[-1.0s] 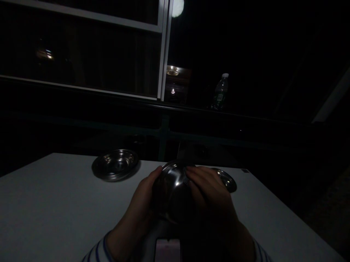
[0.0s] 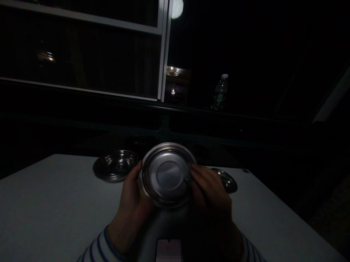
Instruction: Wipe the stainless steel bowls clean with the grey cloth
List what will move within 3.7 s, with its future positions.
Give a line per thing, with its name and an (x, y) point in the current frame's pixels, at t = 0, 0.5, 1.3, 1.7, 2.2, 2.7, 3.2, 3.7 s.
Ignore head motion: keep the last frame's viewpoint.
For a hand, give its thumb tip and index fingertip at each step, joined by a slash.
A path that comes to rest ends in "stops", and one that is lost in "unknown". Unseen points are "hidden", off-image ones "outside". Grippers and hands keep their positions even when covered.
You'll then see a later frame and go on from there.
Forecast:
small deep stainless steel bowl: (168, 175) (168, 172) (170, 182) (172, 183) (172, 186) (171, 185) (172, 188) (170, 182)
grey cloth: (188, 175) (202, 188) (181, 181) (177, 184) (174, 187) (172, 190) (176, 186) (169, 191)
left hand: (147, 163)/(153, 160) (147, 164)/(152, 162) (157, 166)/(161, 168) (156, 168)/(163, 169) (157, 169)/(163, 171) (156, 168)/(161, 171) (158, 169)/(163, 171) (154, 168)/(160, 169)
right hand: (195, 185)/(188, 172) (175, 207)/(164, 198) (185, 190)/(179, 181) (179, 194)/(173, 185) (177, 196)/(172, 189) (177, 196)/(173, 190) (179, 194)/(175, 188) (173, 200)/(169, 195)

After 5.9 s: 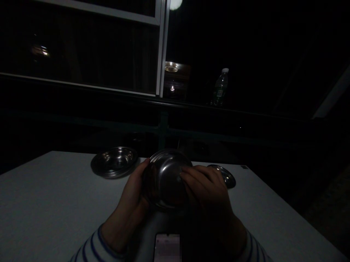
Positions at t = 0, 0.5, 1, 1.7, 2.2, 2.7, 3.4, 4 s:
grey cloth: (180, 175) (176, 180) (167, 186) (167, 187) (204, 188) (190, 184) hidden hidden
right hand: (185, 184)/(180, 177) (181, 186)/(176, 180) (174, 193)/(167, 186) (175, 194)/(170, 188) (169, 197)/(163, 192) (158, 208)/(150, 202) (176, 186)/(170, 175) (189, 176)/(181, 164)

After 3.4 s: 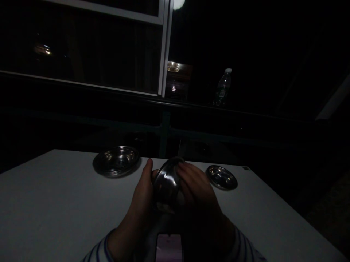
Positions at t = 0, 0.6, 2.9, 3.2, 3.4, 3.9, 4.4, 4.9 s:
small deep stainless steel bowl: (170, 184) (172, 185) (165, 183) (169, 176) (171, 176) (174, 177) stops
grey cloth: hidden hidden (170, 171) (168, 176) stops
right hand: (180, 187)/(173, 175) (192, 177)/(184, 165) (167, 199)/(163, 188) (162, 205)/(155, 194) (161, 204)/(156, 192) (162, 205)/(155, 194) (167, 203)/(162, 189) (163, 210)/(156, 199)

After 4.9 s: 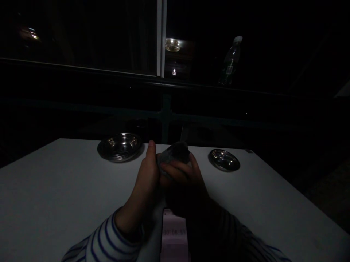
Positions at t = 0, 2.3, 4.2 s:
small deep stainless steel bowl: (174, 160) hidden (176, 173)
grey cloth: (170, 158) (189, 144) (183, 147)
right hand: (165, 188)/(158, 178) (197, 159)/(186, 150) (191, 162)/(179, 153)

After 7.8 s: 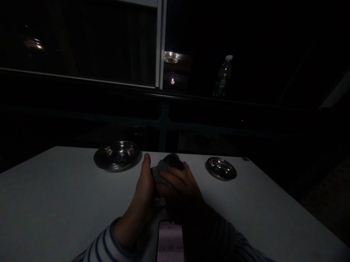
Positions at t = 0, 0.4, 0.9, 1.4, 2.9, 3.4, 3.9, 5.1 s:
small deep stainless steel bowl: (170, 173) (173, 180) (163, 166) (159, 164) hidden (172, 177) hidden hidden
grey cloth: (163, 172) (186, 156) (190, 158) (171, 167) (167, 165) (188, 158) (159, 172) (171, 162)
left hand: (153, 157)/(170, 168) (161, 157)/(169, 165) (148, 156)/(154, 150) (143, 156)/(151, 152) unknown
right hand: (163, 198)/(156, 187) (191, 166)/(182, 156) (191, 173)/(191, 156) (165, 197)/(160, 183) (171, 185)/(164, 174) (193, 161)/(185, 153) (163, 197)/(154, 188) (181, 180)/(170, 168)

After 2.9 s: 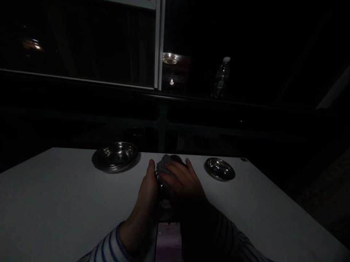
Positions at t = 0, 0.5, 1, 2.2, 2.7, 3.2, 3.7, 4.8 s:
grey cloth: (165, 165) (186, 158) (157, 173) (169, 162) (163, 167) (193, 165) (202, 186) (204, 185)
right hand: (169, 186)/(162, 174) (191, 162)/(183, 154) (161, 198)/(152, 188) (179, 180)/(168, 168) (167, 189)/(160, 174) (196, 161)/(194, 151) (210, 185)/(206, 175) (213, 184)/(208, 175)

